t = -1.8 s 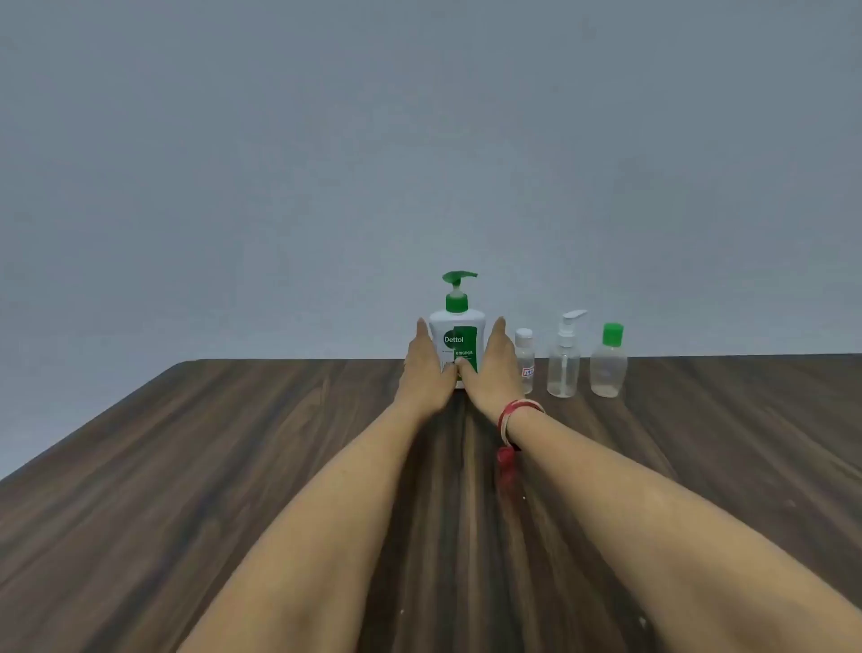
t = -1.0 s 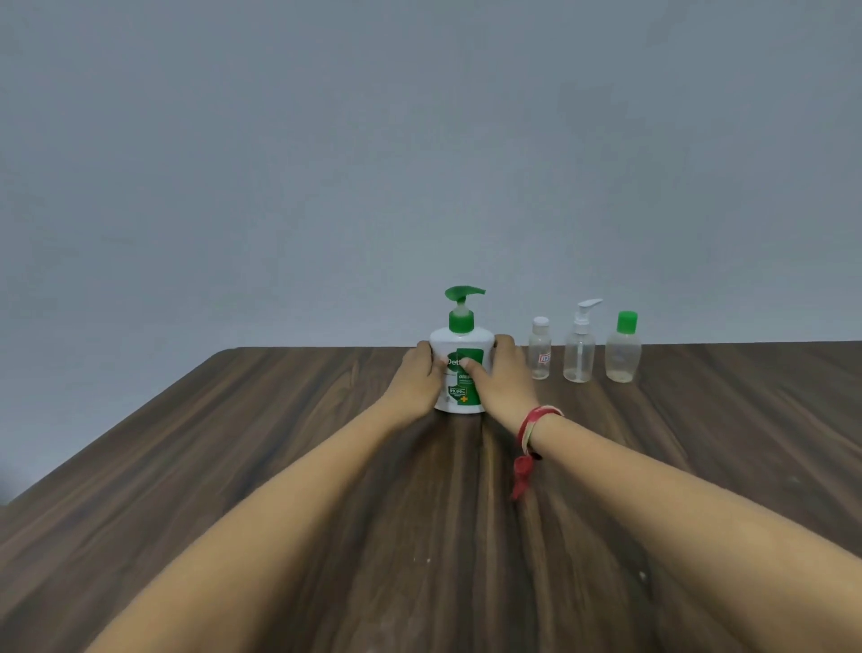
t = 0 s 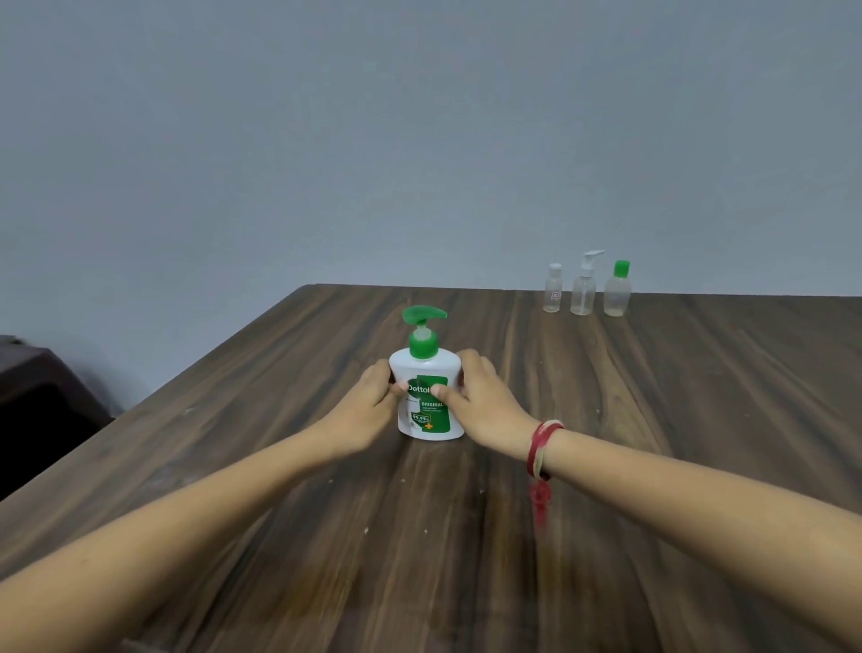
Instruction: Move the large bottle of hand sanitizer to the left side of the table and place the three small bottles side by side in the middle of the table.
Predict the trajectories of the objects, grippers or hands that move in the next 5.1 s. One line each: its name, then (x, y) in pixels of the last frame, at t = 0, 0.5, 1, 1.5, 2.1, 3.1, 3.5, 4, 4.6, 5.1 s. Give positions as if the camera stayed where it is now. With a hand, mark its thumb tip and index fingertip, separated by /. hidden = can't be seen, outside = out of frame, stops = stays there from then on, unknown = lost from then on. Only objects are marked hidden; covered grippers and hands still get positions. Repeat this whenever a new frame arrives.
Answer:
small clear bottle with white cap: (552, 289) (552, 289) (552, 289) (552, 289) (549, 290) (562, 291) (574, 319) (586, 391) (554, 440) (533, 437)
small clear bottle with white pump: (583, 289) (583, 289) (583, 289) (583, 289) (583, 289) (586, 292) (603, 324) (622, 405) (594, 451) (591, 449)
small clear oval bottle: (617, 296) (617, 296) (617, 296) (617, 296) (617, 296) (608, 300) (632, 329) (666, 410) (652, 473) (674, 463)
green bottle cap: (621, 269) (621, 269) (621, 269) (621, 269) (621, 269) (611, 274) (637, 297) (668, 366) (645, 415) (675, 409)
left hand: (405, 377)/(400, 382) (404, 381)/(407, 363) (603, 276)/(588, 243) (558, 301)/(531, 273) (554, 307)/(553, 294) (589, 309)/(573, 302) (603, 349)/(580, 330) (620, 441)/(594, 409) (620, 504)/(567, 435) (545, 462)/(531, 435)
right hand: (433, 382)/(447, 366) (435, 383)/(451, 362) (576, 294)/(583, 308) (583, 315)/(598, 285) (635, 320)/(650, 304) (588, 305)/(591, 292) (609, 342)/(605, 325) (635, 429)/(624, 405) (610, 481)/(600, 449) (646, 473)/(647, 427)

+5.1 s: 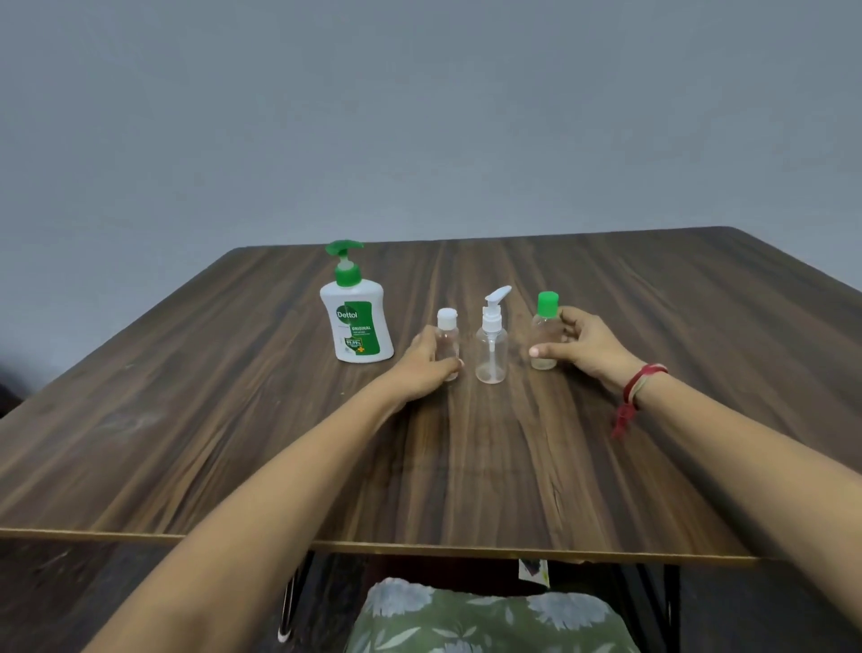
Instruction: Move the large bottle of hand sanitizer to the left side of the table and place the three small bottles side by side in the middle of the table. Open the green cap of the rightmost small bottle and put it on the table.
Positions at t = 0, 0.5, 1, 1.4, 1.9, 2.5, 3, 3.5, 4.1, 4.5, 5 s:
large white Dettol pump bottle: (356, 319) (356, 319) (357, 317) (364, 332) (368, 347) (363, 345) (368, 345) (358, 347) stops
small clear oval bottle: (545, 342) (543, 333) (543, 333) (543, 333) (543, 333) (543, 333) (543, 333) (544, 338) (450, 385) (460, 401) (451, 408)
green bottle cap: (548, 304) (550, 300) (550, 300) (550, 300) (550, 300) (550, 300) (550, 300) (549, 302) (458, 326) (450, 343) (433, 350)
left hand: (459, 363)/(448, 345) (450, 392)/(432, 349) (376, 330)/(324, 303) (375, 348)/(362, 320) (382, 368)/(378, 349) (385, 305)/(366, 285) (389, 323)/(358, 298) (373, 334)/(333, 297) (455, 319)/(457, 287) (445, 347)/(449, 323) (449, 357)/(442, 313)
right hand: (533, 359)/(535, 327) (555, 358)/(590, 300) (498, 368)/(515, 332) (485, 365)/(507, 338) (485, 361)/(509, 333) (456, 374)/(449, 350) (534, 326)/(550, 302) (532, 324)/(545, 318) (441, 360)/(436, 339) (442, 394)/(440, 375) (423, 403)/(428, 382)

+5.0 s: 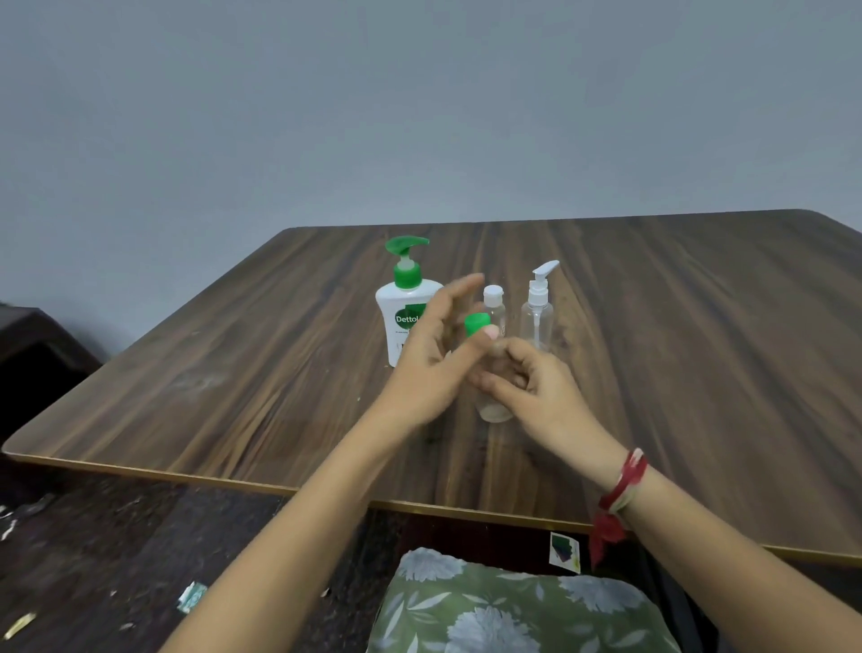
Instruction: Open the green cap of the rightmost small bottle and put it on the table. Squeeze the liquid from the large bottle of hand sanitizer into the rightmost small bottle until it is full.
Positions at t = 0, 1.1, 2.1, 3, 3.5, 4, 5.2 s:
large white Dettol pump bottle: (407, 319) (407, 319) (407, 319) (407, 319) (407, 319) (407, 322) (554, 369)
small clear oval bottle: (493, 382) (505, 376) (473, 383) (442, 370) (402, 371) (378, 369) (495, 376)
green bottle cap: (478, 324) (482, 334) (327, 356) (346, 369) stops
left hand: (493, 331)/(488, 288) (480, 341)/(509, 326) (335, 365)/(333, 347) (461, 402)/(450, 343) (423, 385)/(406, 349) (404, 377)/(383, 346) (517, 387)/(506, 360)
right hand: (466, 376)/(471, 356) (479, 373)/(490, 360) (454, 385)/(463, 369) (425, 383)/(439, 353) (438, 352)/(457, 317) (404, 320)/(421, 285) (519, 360)/(580, 275)

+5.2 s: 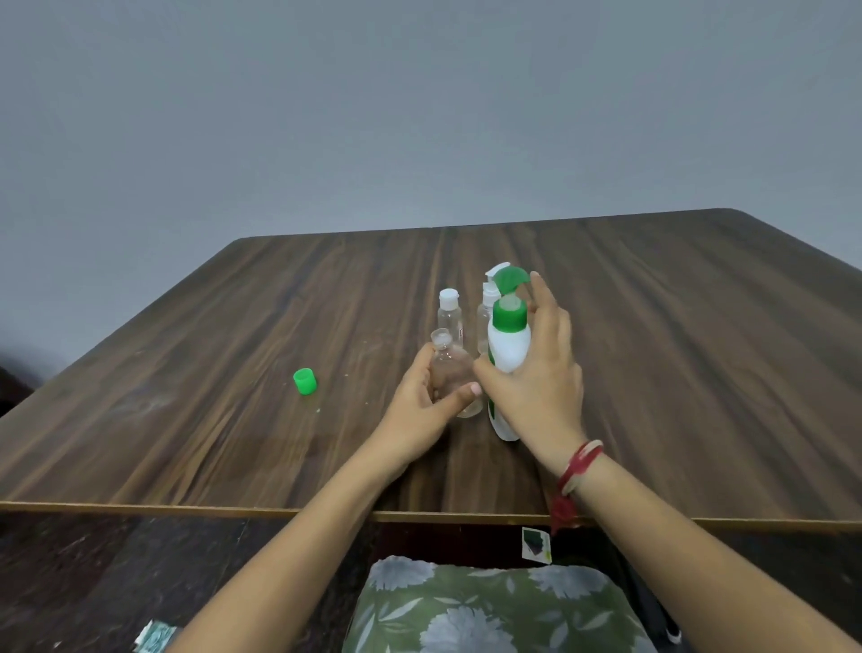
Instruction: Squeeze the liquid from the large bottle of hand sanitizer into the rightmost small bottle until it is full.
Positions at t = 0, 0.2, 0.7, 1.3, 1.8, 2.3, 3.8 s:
small clear oval bottle: (454, 377) (456, 373) (455, 367) (452, 355) (458, 343) (474, 336) (444, 324)
left hand: (475, 386)/(464, 360) (471, 386)/(465, 359) (481, 372)/(468, 346) (475, 365)/(466, 337) (467, 334)/(473, 322) (495, 326)/(492, 330) (454, 294)/(464, 314)
right hand: (476, 359)/(528, 275) (477, 369)/(502, 293) (472, 374)/(536, 324) (515, 305)/(548, 228) (509, 276)/(496, 267) (515, 274)/(498, 264) (514, 280)/(492, 289)

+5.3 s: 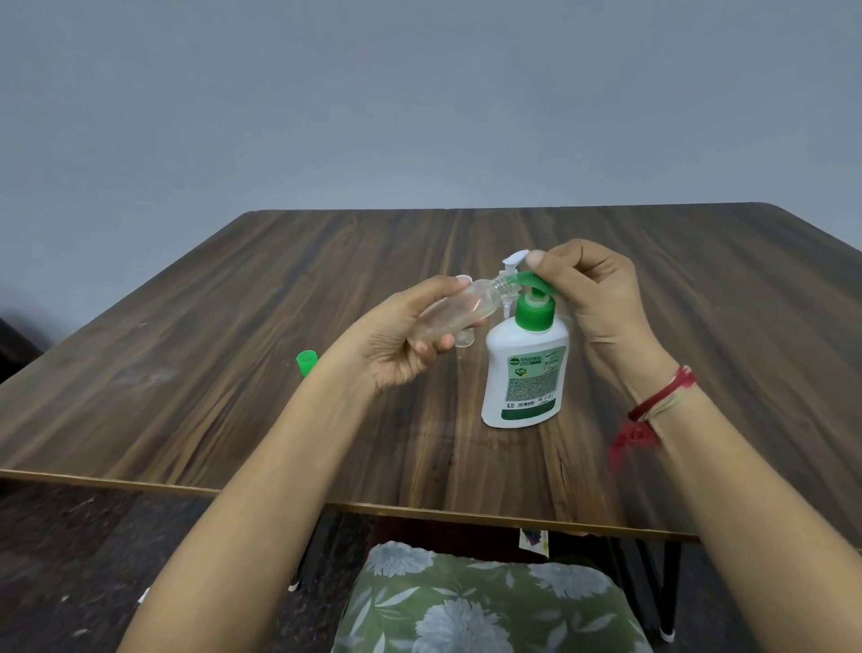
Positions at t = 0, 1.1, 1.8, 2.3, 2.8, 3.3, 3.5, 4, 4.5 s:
right hand: (524, 257)/(543, 283) (512, 266)/(555, 291) (517, 262)/(555, 281) (511, 263)/(559, 287) (513, 264)/(555, 280) (509, 272)/(557, 285) (517, 266)/(557, 281) (514, 264)/(552, 277) (511, 277)/(541, 285)

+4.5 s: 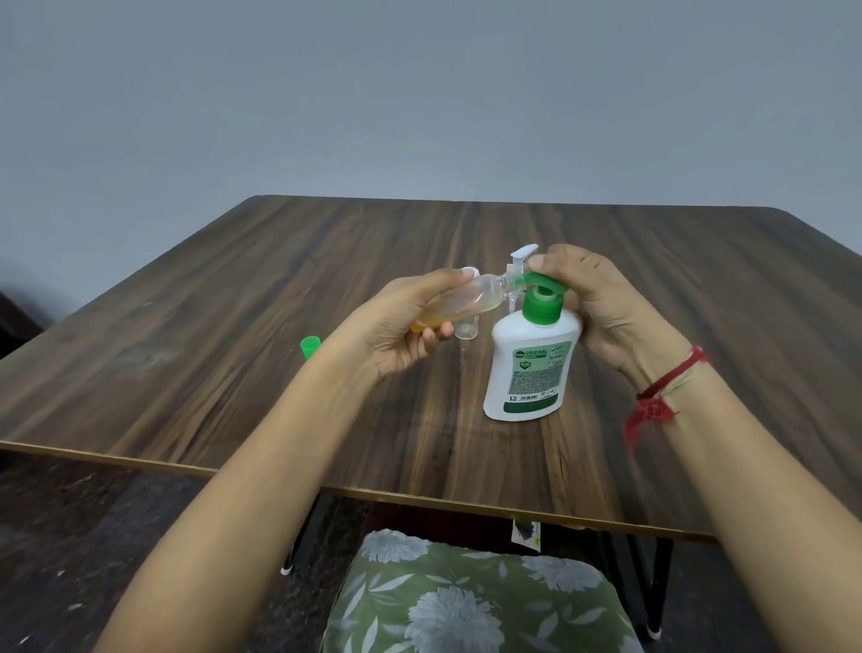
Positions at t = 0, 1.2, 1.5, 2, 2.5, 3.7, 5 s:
right hand: (521, 269)/(549, 279) (528, 262)/(556, 276) (526, 262)/(544, 273) (519, 265)/(531, 269) (521, 269)/(524, 273) (524, 255)/(555, 267) (525, 257)/(535, 268)

